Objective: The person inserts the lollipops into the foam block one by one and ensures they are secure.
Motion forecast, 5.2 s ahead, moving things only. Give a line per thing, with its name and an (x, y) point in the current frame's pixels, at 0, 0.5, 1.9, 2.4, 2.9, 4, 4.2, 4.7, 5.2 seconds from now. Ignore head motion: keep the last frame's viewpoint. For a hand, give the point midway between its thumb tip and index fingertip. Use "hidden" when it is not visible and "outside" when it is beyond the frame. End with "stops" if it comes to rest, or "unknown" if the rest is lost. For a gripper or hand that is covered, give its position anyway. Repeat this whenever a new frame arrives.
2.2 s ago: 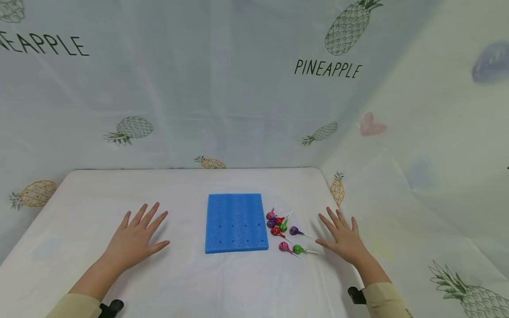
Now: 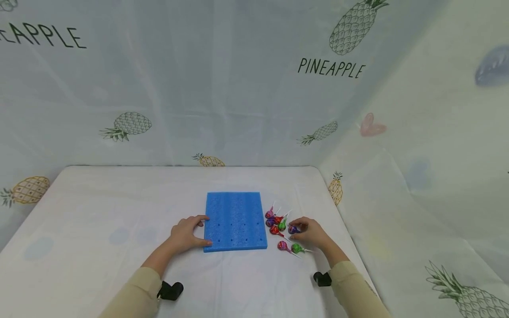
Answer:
dark purple lollipop: (293, 230) (293, 229) (274, 214) (259, 214) (246, 212) (222, 212) stops
right hand: (292, 234) (292, 233) (272, 217) (259, 217) (246, 215) (221, 215) stops

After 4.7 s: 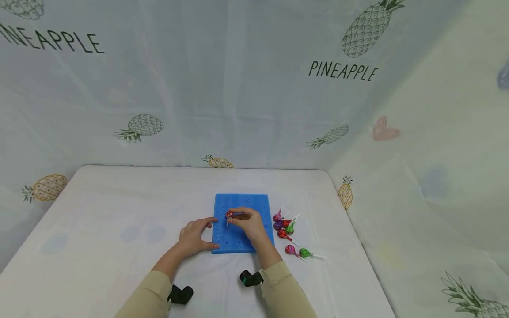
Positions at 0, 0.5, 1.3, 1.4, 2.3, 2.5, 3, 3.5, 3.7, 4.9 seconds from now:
right hand: (228, 218) (226, 218) (227, 220) (226, 220) (226, 220) (227, 220) (244, 227) (264, 240) (274, 242) (298, 255)

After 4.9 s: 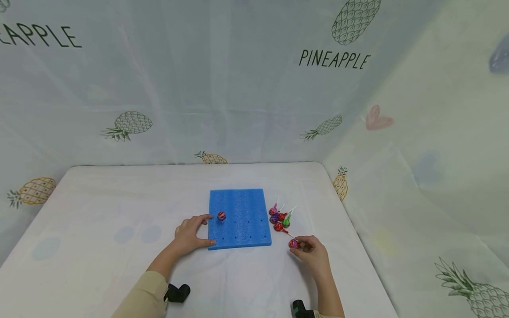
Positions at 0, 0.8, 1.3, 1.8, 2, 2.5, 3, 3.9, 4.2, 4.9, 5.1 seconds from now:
pink lollipop: (293, 244) (293, 243) (283, 234) (267, 229) (260, 227) (247, 224) (237, 223) (226, 226) stops
right hand: (295, 249) (293, 246) (283, 238) (267, 232) (260, 231) (247, 227) (236, 227) (224, 229) stops

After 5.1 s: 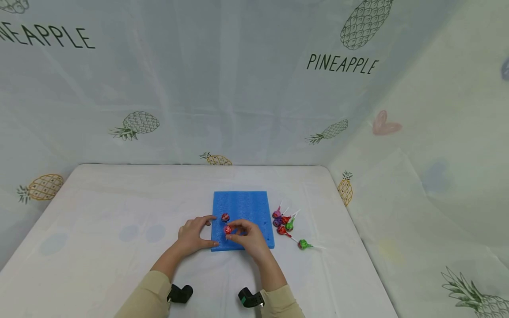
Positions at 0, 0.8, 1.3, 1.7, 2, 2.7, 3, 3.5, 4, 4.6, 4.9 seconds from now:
right hand: (226, 234) (226, 235) (226, 235) (235, 233) (253, 235) (280, 235) (282, 234) (283, 233) (282, 233) (281, 232) (279, 226)

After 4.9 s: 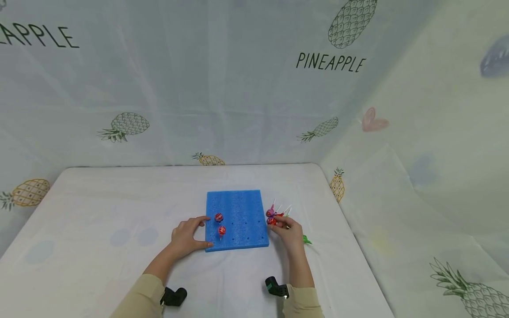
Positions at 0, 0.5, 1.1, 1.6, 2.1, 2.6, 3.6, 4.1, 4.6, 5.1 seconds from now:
red lollipop: (271, 221) (260, 218) (241, 217) (235, 214) (231, 214) stops
right hand: (273, 224) (261, 221) (242, 220) (234, 219) (231, 218) stops

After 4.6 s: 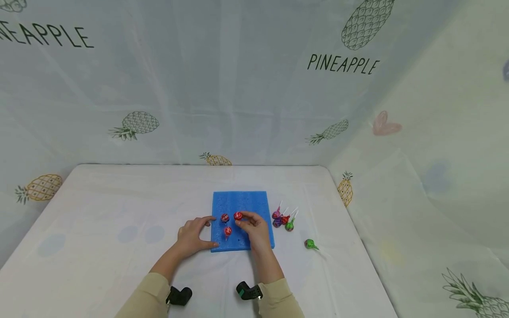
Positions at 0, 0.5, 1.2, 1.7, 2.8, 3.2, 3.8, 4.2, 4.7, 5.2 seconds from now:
green lollipop: (310, 244) (310, 244) (310, 244) (310, 244) (310, 244) (310, 244) (311, 244) (311, 243) (311, 243) (301, 238)
right hand: (237, 220) (237, 221) (245, 222) (273, 231) (311, 248) (315, 249) (313, 247) (312, 248) (311, 247) (302, 241)

